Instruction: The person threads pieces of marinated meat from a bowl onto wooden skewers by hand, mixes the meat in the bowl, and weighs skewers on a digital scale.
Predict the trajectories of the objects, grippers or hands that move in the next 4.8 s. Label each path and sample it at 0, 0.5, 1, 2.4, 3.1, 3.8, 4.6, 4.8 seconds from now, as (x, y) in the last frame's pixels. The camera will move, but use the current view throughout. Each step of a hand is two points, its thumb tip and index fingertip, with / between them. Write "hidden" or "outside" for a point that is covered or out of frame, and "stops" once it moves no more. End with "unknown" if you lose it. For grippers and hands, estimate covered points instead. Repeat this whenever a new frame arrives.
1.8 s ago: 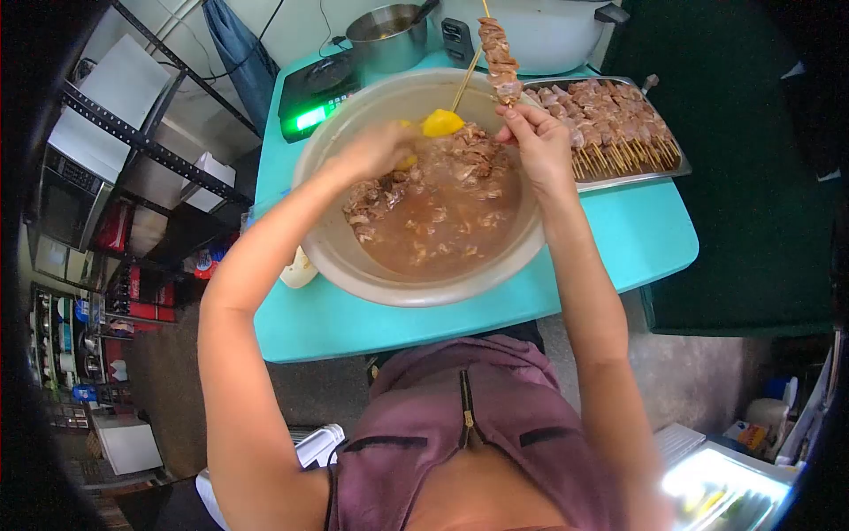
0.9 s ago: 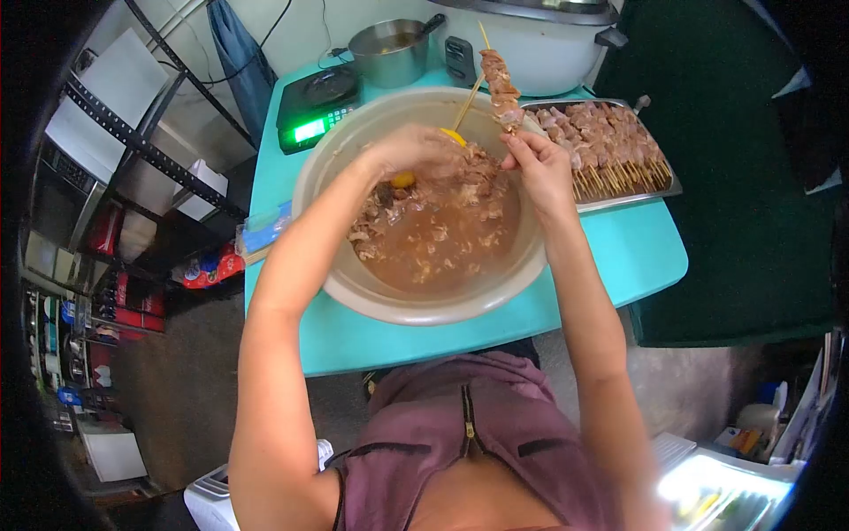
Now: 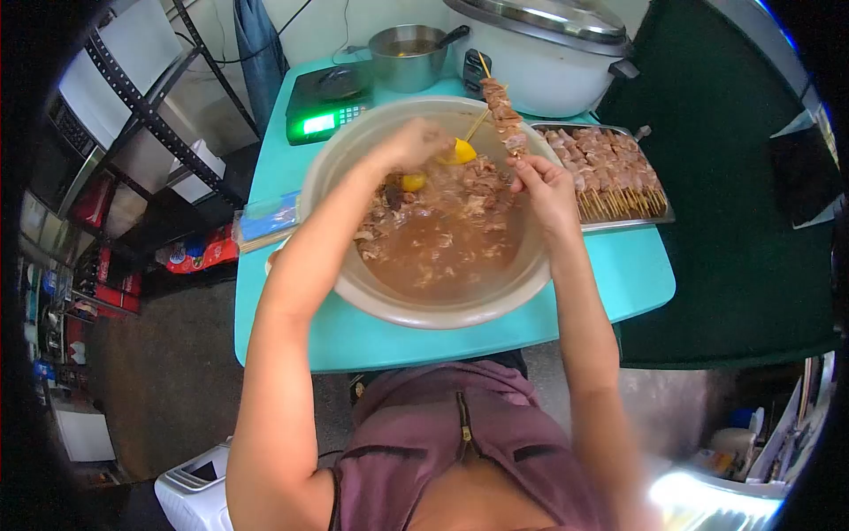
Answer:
wooden skewer loaded with meat: (504, 117) (503, 118) (495, 118) (494, 122) (494, 123) stops
pale chunk of marinated meat: (442, 143) (438, 140) hidden hidden (295, 280) stops
left hand: (443, 141)/(441, 138) (436, 117)/(442, 123) (260, 224)/(261, 223) (384, 226)/(380, 217) (390, 210)/(384, 206) (332, 190)/(335, 183) (360, 233)/(364, 225) (368, 249)/(369, 237)

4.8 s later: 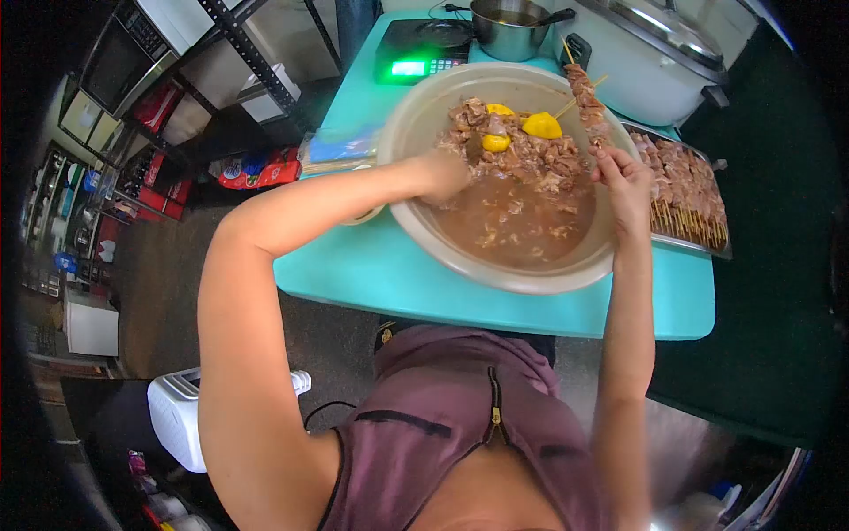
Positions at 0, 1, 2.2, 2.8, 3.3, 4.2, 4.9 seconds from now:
wooden skewer loaded with meat: (586, 104) (589, 103) (550, 118) (543, 119) stops
strip of marinated meat: hidden (485, 132) (500, 76) (487, 64) (483, 68) stops
left hand: (439, 196)/(443, 184) (500, 132)/(499, 128) (493, 63)/(501, 65) (490, 57)/(493, 56) (484, 64)/(484, 56) (478, 50)/(481, 47) (477, 51)/(484, 52)
right hand: (597, 147)/(590, 149) (601, 150)/(593, 150) (580, 159)/(572, 163) stops

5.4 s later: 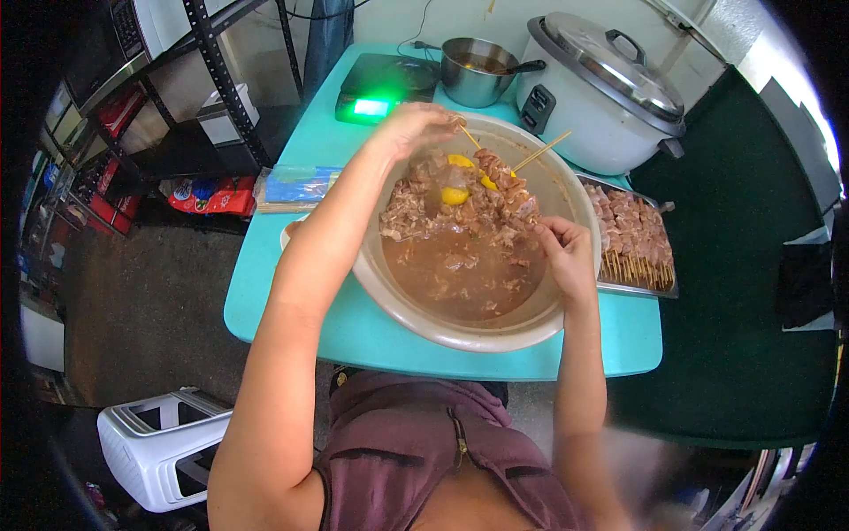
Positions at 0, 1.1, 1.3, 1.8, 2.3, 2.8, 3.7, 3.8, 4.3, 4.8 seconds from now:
strip of marinated meat: (454, 122) (449, 125) (446, 126) (447, 127) (456, 133) (468, 131) (465, 133) (463, 133) (463, 135) (446, 132)
left hand: (447, 109)/(448, 105) (451, 111)/(446, 99) (452, 112)/(446, 99) (451, 113)/(446, 100) (465, 119)/(463, 110) (467, 109)/(467, 107) (457, 102)/(461, 129) (461, 107)/(464, 127) (466, 118)/(469, 125) (455, 118)/(455, 125)

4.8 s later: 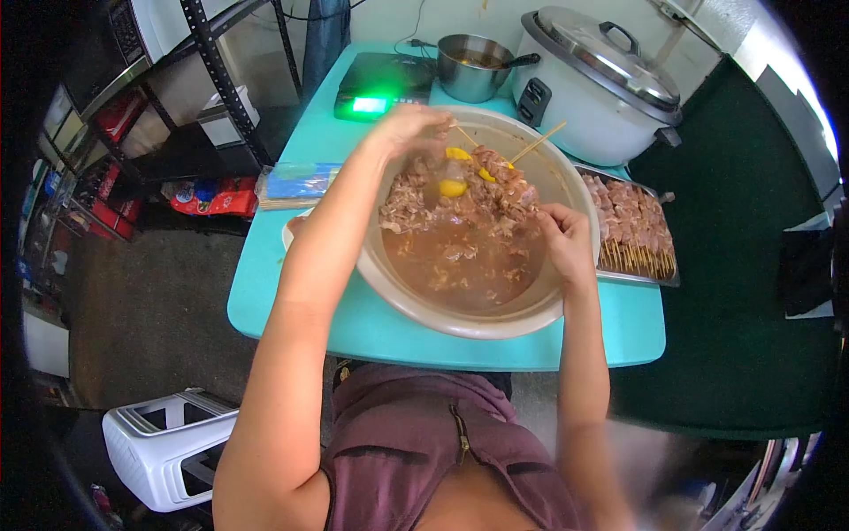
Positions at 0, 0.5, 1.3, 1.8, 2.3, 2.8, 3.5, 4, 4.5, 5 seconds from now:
wooden skewer loaded with meat: (505, 178) (505, 172) (507, 172) (503, 175) (502, 174) (499, 168) (501, 172) (496, 172) (503, 165) (502, 161)
strip of marinated meat: (442, 125) (450, 115) (456, 113) (456, 117) (463, 119) (455, 119) (449, 118) (463, 117) (476, 124) (479, 116)
left hand: (450, 111)/(451, 117) (446, 102)/(455, 106) (452, 97)/(462, 103) (456, 102)/(460, 106) (464, 106)/(466, 110) (441, 87)/(467, 117) (451, 98)/(461, 111) (454, 92)/(470, 100) (467, 100)/(481, 106) (475, 101)/(488, 109)
right hand: (540, 210)/(532, 212) (538, 211)/(531, 213) (539, 209)/(533, 208) (540, 209)/(533, 208) (537, 210)/(533, 205) (533, 211)/(527, 209) (536, 210)/(530, 209) (520, 214)/(513, 220) (526, 211)/(522, 216) (530, 209)/(524, 212)

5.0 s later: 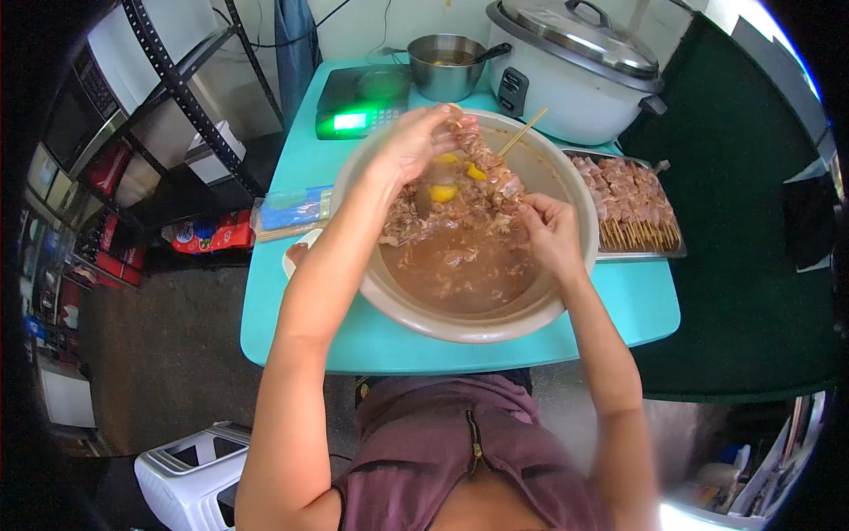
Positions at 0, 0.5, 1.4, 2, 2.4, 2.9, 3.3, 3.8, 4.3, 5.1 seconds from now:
wooden skewer loaded with meat: (486, 159) (487, 156) (486, 163) (486, 160) (475, 105) (382, 73) stops
left hand: (448, 104)/(463, 109) (456, 110)/(471, 116) (459, 113)/(471, 118) (443, 108)/(459, 126) (480, 211)/(474, 190) (489, 248)/(500, 209) (461, 164)/(497, 173) (472, 182)/(495, 187) (469, 179)/(494, 189) (459, 167)/(497, 179)
right hand: (521, 204)/(516, 207) (522, 202)/(514, 206) (518, 204)/(512, 211) (536, 199)/(537, 196) (528, 132)/(528, 128) (404, 74)/(406, 74) (407, 83)/(414, 80) (417, 82)/(425, 79) stops

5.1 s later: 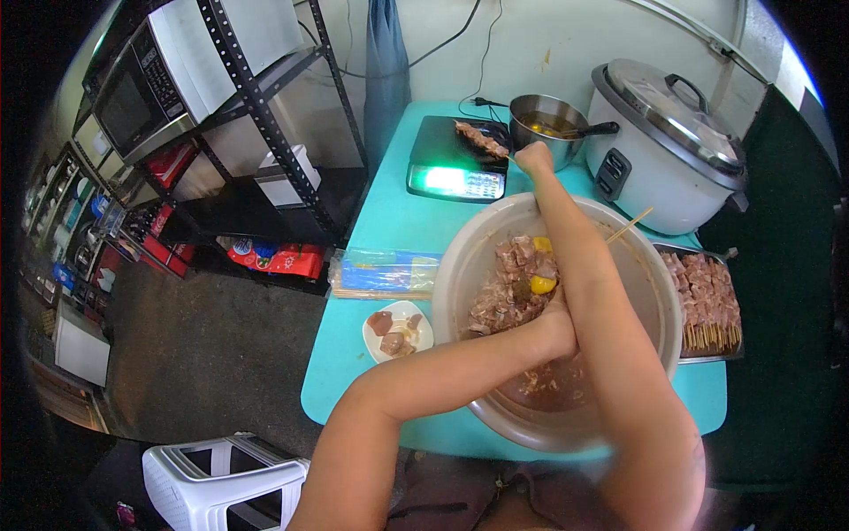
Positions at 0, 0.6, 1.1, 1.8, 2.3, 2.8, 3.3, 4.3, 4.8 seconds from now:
wooden skewer loaded with meat: (483, 139) (483, 139) (483, 139) (483, 139) (484, 142) (497, 122) (636, 204) (629, 248) (626, 251)
left hand: (567, 265)/(601, 283) (568, 270)/(599, 280) (568, 269)/(599, 279) (567, 270)/(600, 281) (567, 268)/(601, 278) (564, 314)/(568, 291) (536, 325)/(540, 321) (503, 337)/(511, 333) (499, 345)/(503, 341)
right hand: (518, 153)/(526, 150) (517, 152)/(527, 150) (517, 152)/(526, 149) (516, 154)/(524, 153) (510, 155)/(513, 160) (523, 133)/(528, 140) (641, 245)/(626, 240) (643, 304)/(630, 298) (641, 305)/(628, 299)

